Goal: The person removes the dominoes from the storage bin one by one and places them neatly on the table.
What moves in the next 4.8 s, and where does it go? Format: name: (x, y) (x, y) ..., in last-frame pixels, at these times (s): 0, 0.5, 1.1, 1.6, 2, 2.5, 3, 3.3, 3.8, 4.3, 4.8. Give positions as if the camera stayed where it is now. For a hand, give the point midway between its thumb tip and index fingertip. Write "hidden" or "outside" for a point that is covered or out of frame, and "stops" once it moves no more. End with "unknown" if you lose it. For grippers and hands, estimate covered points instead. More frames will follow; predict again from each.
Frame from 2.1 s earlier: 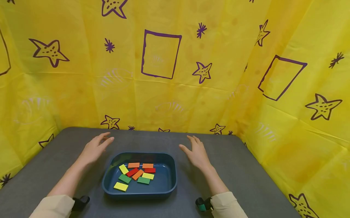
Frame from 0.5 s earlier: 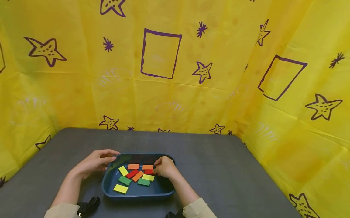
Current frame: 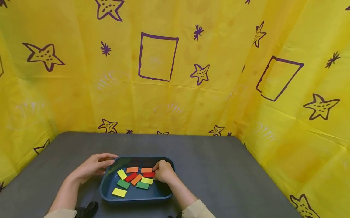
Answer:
red domino: (149, 174) (149, 175) (149, 175) (148, 172) (150, 167) (161, 156) (172, 150) (181, 149) (181, 153) (179, 156) (179, 157)
right hand: (151, 177) (151, 179) (149, 178) (149, 175) (150, 168) (162, 155) (173, 148) (180, 146) (179, 150) (178, 154) (178, 155)

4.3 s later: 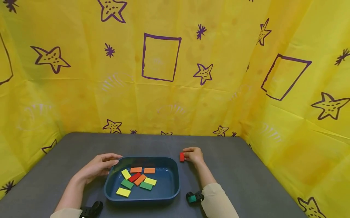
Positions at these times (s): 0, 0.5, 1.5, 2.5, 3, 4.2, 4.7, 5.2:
right hand: (181, 154) (182, 155) (183, 153) (172, 146) (159, 155) (147, 179) (149, 183) (149, 185)

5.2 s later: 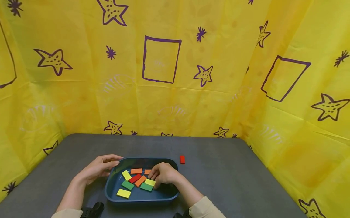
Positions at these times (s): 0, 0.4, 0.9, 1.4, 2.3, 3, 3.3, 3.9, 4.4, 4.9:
yellow domino: (150, 182) (150, 181) (150, 177) (152, 170) (170, 149) (183, 146) (186, 150) (189, 157) stops
right hand: (149, 186) (150, 184) (150, 179) (151, 173) (170, 152) (183, 149) (186, 153) (189, 160) (188, 162) (187, 162)

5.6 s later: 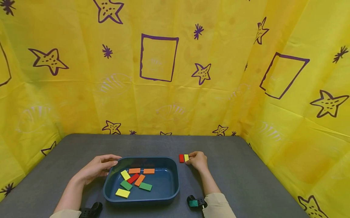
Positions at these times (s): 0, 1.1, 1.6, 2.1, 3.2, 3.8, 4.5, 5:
right hand: (185, 161) (182, 151) (166, 153) (152, 164) (142, 185) (145, 191) (146, 192) (145, 187)

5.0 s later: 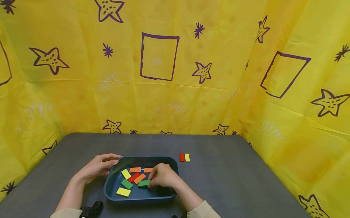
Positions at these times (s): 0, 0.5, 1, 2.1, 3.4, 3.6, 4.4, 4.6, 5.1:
green domino: (144, 183) (144, 177) (146, 168) (159, 152) (183, 145) (184, 146) (192, 152) (193, 155) (193, 157)
right hand: (146, 186) (145, 179) (147, 170) (161, 153) (183, 148) (185, 148) (193, 155) (194, 157) (193, 160)

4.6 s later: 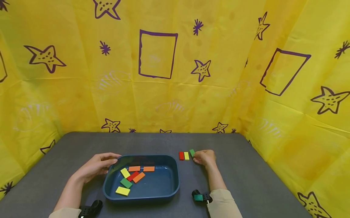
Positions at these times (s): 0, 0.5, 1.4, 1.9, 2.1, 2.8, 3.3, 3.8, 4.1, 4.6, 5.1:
right hand: (193, 155) (193, 158) (193, 159) (194, 157) (193, 154) (180, 145) (168, 148) (157, 157) (151, 162) (148, 166) (147, 168)

